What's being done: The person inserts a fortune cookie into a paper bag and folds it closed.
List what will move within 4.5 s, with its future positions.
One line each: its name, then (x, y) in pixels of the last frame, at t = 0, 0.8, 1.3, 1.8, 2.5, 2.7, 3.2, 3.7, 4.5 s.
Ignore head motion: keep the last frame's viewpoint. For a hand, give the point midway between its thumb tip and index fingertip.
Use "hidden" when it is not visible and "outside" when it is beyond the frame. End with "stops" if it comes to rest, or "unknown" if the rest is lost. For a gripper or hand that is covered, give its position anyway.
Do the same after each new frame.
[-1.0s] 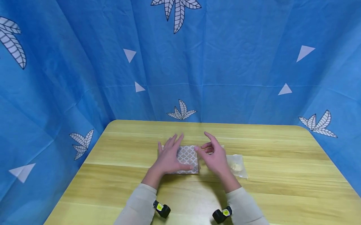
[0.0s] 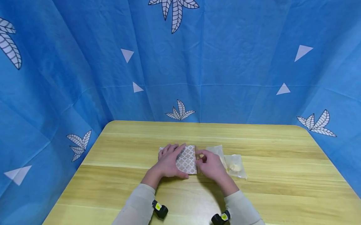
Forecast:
right hand: (197, 157) (197, 159) (196, 159) (196, 158) (208, 151) (213, 151) (223, 154) (225, 156) (223, 157)

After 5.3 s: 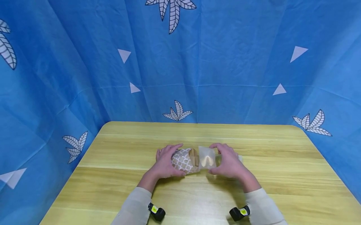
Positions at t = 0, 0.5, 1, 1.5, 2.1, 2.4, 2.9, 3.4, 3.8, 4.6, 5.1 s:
fortune cookie in clear wrapper: (207, 159) (203, 161) (202, 160) (201, 159) (197, 163) (196, 163) (196, 163) (195, 163) (193, 163) hidden hidden
right hand: (210, 158) (206, 160) (205, 158) (204, 158) (199, 163) (202, 159) (205, 161) (201, 161) (199, 162) (193, 163) (204, 160)

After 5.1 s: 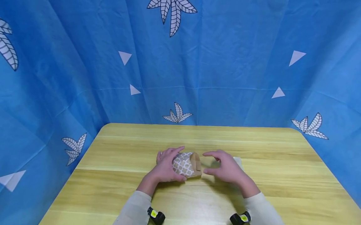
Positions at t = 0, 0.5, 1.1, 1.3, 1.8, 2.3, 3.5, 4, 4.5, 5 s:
fortune cookie in clear wrapper: (237, 162) (237, 162) (237, 162) (237, 162) (236, 169) (235, 169) (220, 165) (210, 166) (206, 166) (203, 166)
right hand: (204, 162) (222, 161) (234, 165) (236, 166) (237, 166) (236, 167) (221, 163) (212, 164) (208, 164) (206, 163)

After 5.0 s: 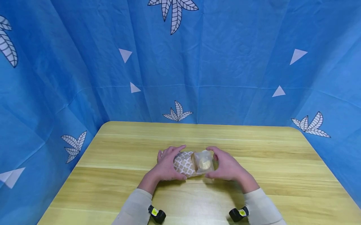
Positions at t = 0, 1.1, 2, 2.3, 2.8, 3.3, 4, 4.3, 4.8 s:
fortune cookie in clear wrapper: (204, 162) (201, 163) (200, 164) (199, 164) (198, 164) (197, 165) stops
right hand: (206, 161) (203, 162) (208, 162) (205, 162) (206, 160) (203, 162) (201, 163) stops

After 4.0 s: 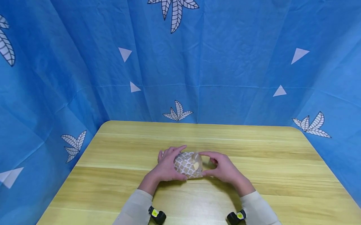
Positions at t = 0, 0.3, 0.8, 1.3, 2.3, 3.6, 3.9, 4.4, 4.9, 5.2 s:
patterned paper bag: (182, 164) (182, 165) (182, 165) (182, 165) (182, 165) (182, 175) (182, 177) (185, 178) (194, 168) (195, 165)
right hand: (201, 163) (200, 164) (199, 164) (199, 163) (196, 164) (207, 158) (204, 159) (203, 156) (208, 149) (209, 150)

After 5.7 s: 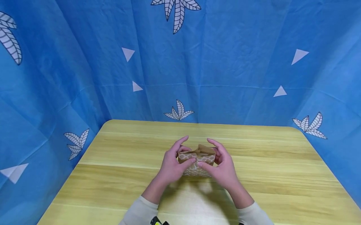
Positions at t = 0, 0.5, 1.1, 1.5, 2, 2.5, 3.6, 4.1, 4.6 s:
patterned paper bag: (196, 164) (197, 165) (197, 167) (197, 168) (197, 170) stops
left hand: (193, 147) (192, 147) (193, 148) (193, 149) (193, 152) (194, 153) (193, 149) (194, 154) (196, 158)
right hand: (204, 150) (204, 150) (203, 152) (204, 153) (205, 155) (204, 157) (208, 152) (210, 156) (209, 160)

